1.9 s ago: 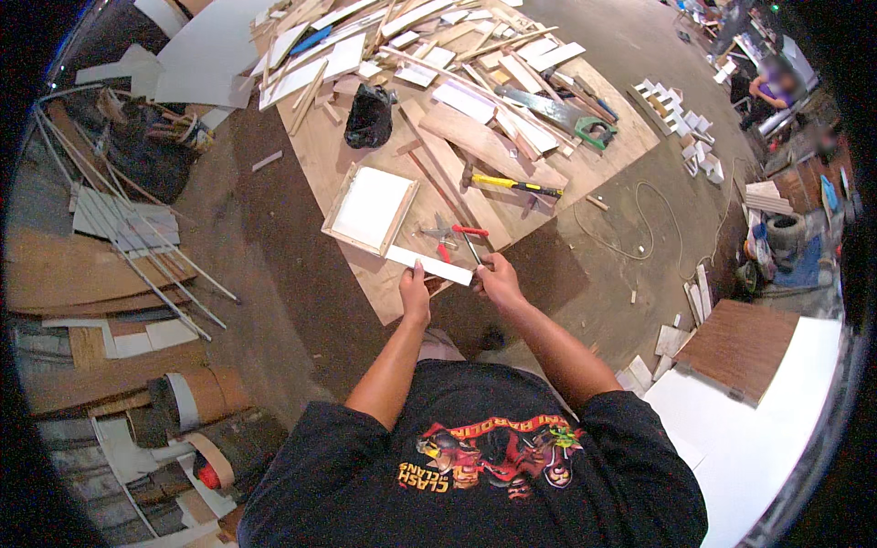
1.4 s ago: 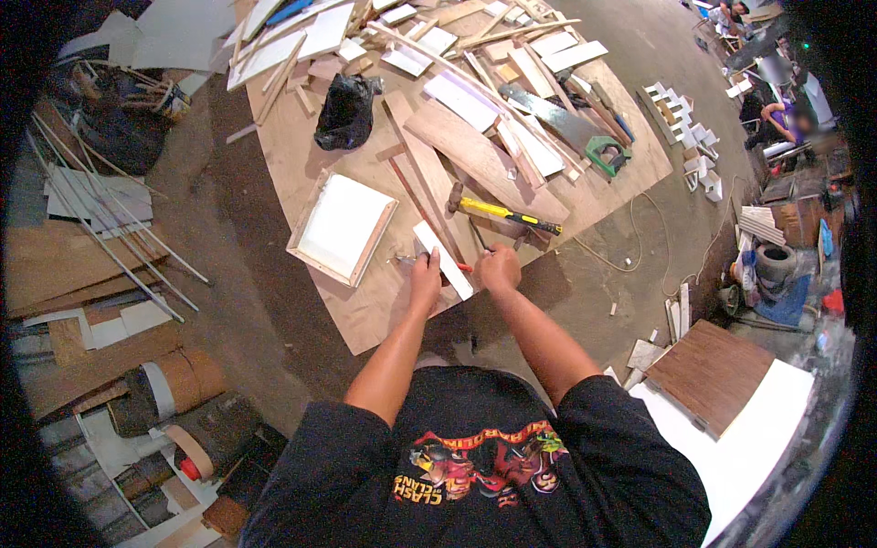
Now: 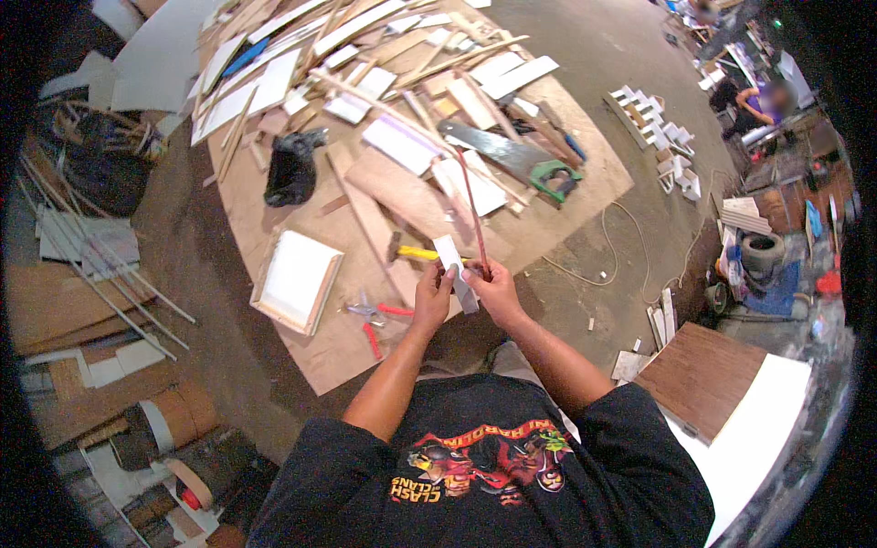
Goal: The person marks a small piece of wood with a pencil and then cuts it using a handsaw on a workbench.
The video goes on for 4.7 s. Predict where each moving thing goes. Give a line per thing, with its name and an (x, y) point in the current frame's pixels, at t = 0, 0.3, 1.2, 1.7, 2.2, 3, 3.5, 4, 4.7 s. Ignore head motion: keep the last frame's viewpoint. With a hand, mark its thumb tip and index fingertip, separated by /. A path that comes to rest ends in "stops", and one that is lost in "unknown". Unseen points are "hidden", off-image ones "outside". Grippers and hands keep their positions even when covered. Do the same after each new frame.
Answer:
small white wood strip: (456, 273) (558, 267) (610, 178) (605, 171) (608, 176) stops
thin red hacksaw blade: (474, 214) (589, 212) (624, 145) (611, 136) (602, 136) (602, 138) (617, 130) (625, 137) (623, 135)
left hand: (455, 269)/(456, 261) (560, 252)/(555, 243) (605, 155)/(598, 157) (596, 153)/(588, 151) (586, 149)/(577, 143) stops
right hand: (465, 273)/(467, 267) (560, 263)/(558, 259) (616, 184)/(614, 186) (610, 176)/(611, 179) (608, 176)/(608, 176) (608, 176)/(608, 178) (624, 170)/(620, 163) (631, 180)/(621, 158) (632, 182)/(623, 160)

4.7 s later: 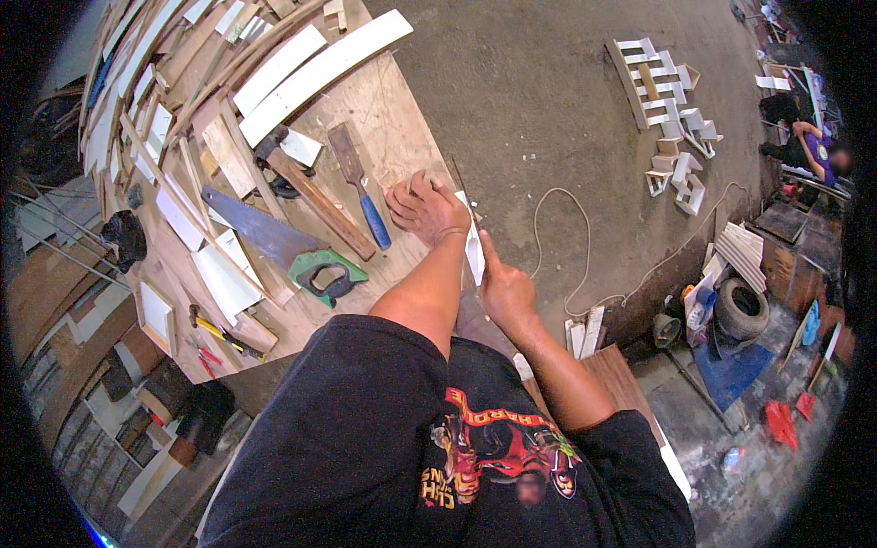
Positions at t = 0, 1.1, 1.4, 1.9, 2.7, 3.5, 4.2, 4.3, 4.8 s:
small white wood strip: (471, 240) (472, 241) (470, 241) (471, 242) (470, 240) (467, 239) (461, 221) stops
thin red hacksaw blade: (471, 212) (472, 213) (467, 208) (470, 212) (467, 203) (465, 200) (462, 185) stops
left hand: (439, 184)/(417, 172) (439, 185)/(418, 172) (438, 185)/(418, 173) (438, 186)/(419, 174) (438, 186)/(419, 174) (438, 184)/(419, 172) (426, 167)/(412, 154) stops
right hand: (489, 269)/(486, 230) (488, 272)/(485, 227) (483, 272)/(482, 224) (483, 271)/(481, 221) (485, 261)/(479, 218) (480, 256)/(473, 211) (476, 230)/(470, 197) (475, 230)/(470, 197) (464, 246)/(470, 199)

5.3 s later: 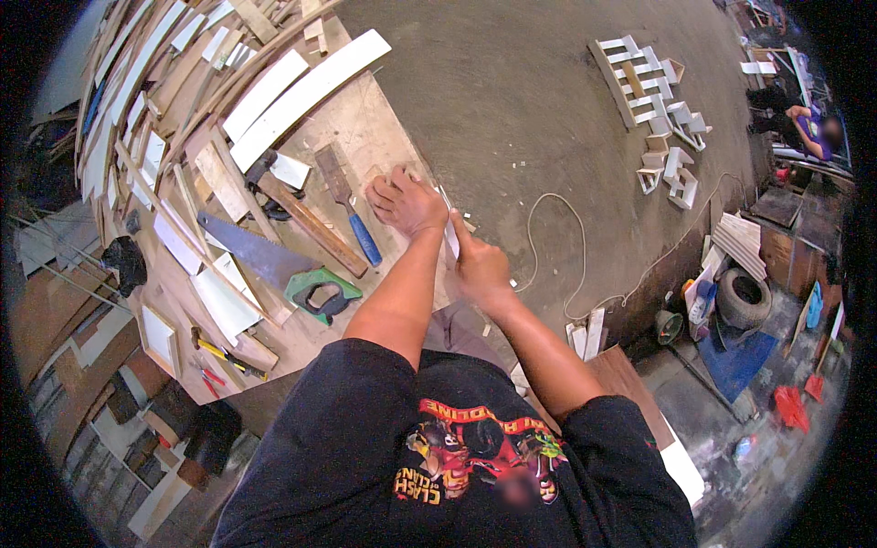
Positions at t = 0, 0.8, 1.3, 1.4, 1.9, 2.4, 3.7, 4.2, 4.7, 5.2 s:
thin red hacksaw blade: (448, 204) (447, 199) (451, 216) (451, 215) (451, 207) (455, 219) (454, 224) (446, 200) (457, 226) (447, 204)

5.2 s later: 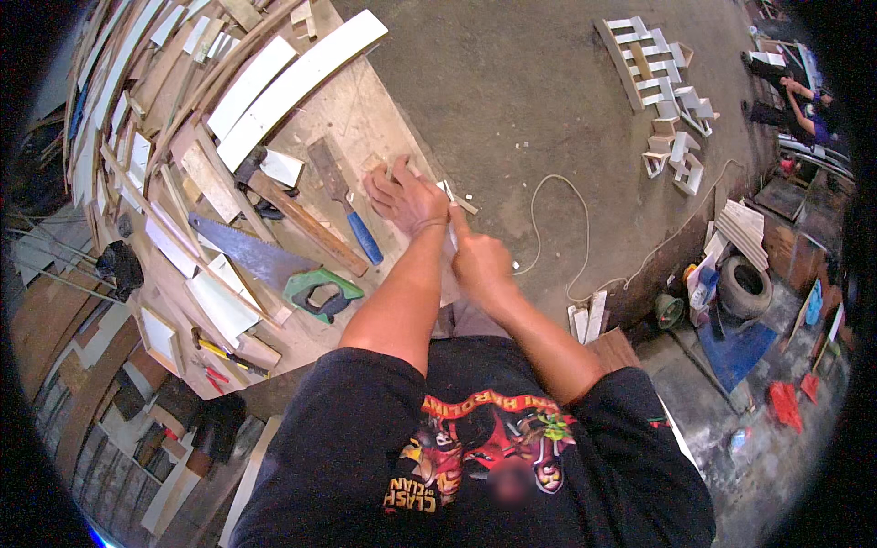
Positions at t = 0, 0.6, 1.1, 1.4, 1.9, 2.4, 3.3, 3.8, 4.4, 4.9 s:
thin red hacksaw blade: (449, 197) (448, 193) (456, 214) (450, 199) (457, 216) (454, 213) (448, 185) (460, 226) (460, 222) (455, 201)
right hand: (465, 258)/(457, 208) (465, 240)/(460, 198) (470, 255)/(464, 211) (469, 249)/(462, 202) (472, 262)/(463, 217) (470, 264)/(462, 210) (463, 246)/(459, 202) (471, 260)/(464, 216) (472, 262)/(466, 217) (473, 255)/(466, 212)

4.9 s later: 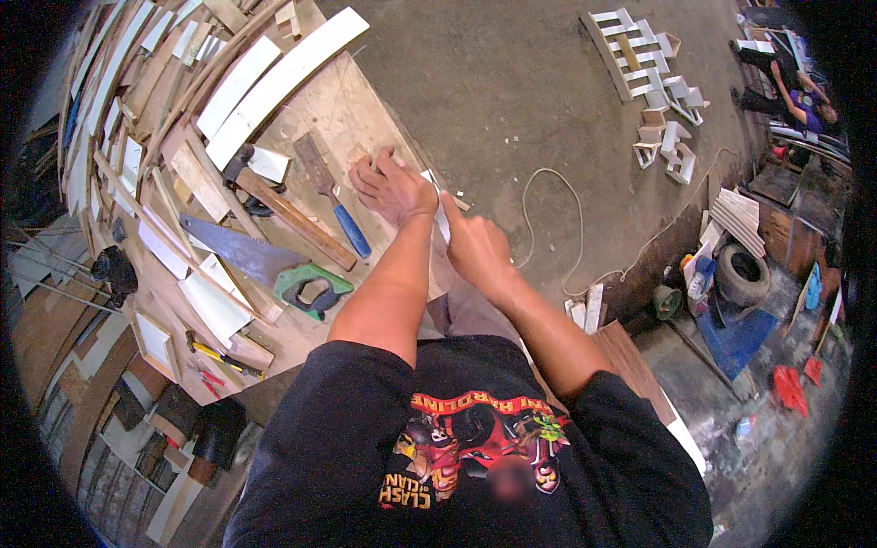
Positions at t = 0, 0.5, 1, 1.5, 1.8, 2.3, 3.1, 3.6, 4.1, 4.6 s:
thin red hacksaw blade: (440, 192) (447, 216) (435, 187) (450, 223) (450, 228) (437, 189) (454, 233) (434, 186) (449, 224) (433, 188)
right hand: (460, 245)/(451, 202) (460, 248)/(450, 206) (457, 244)/(447, 197) (462, 263)/(452, 215) (465, 261)/(454, 214) (454, 235)/(446, 194) (464, 272)/(461, 228) (456, 239)/(446, 194) (459, 262)/(451, 215) (450, 235)/(447, 201)

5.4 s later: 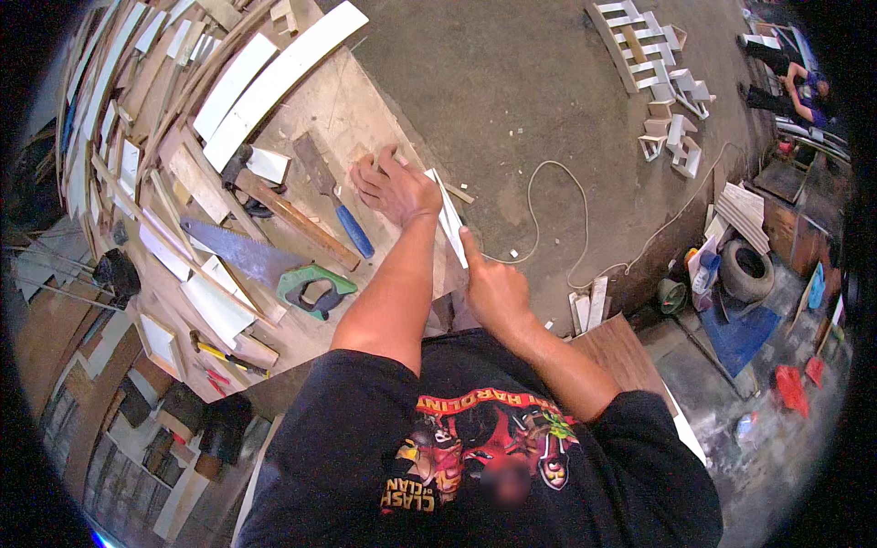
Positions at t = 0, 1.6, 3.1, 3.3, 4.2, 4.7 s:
thin red hacksaw blade: (460, 227) (461, 230) (449, 200) (454, 222) (453, 238) (441, 202)
right hand: (470, 268)/(461, 219) (470, 272)/(461, 222) (466, 257)/(456, 209) (470, 268)/(461, 223) (464, 276)/(455, 233) (452, 263)/(448, 218)

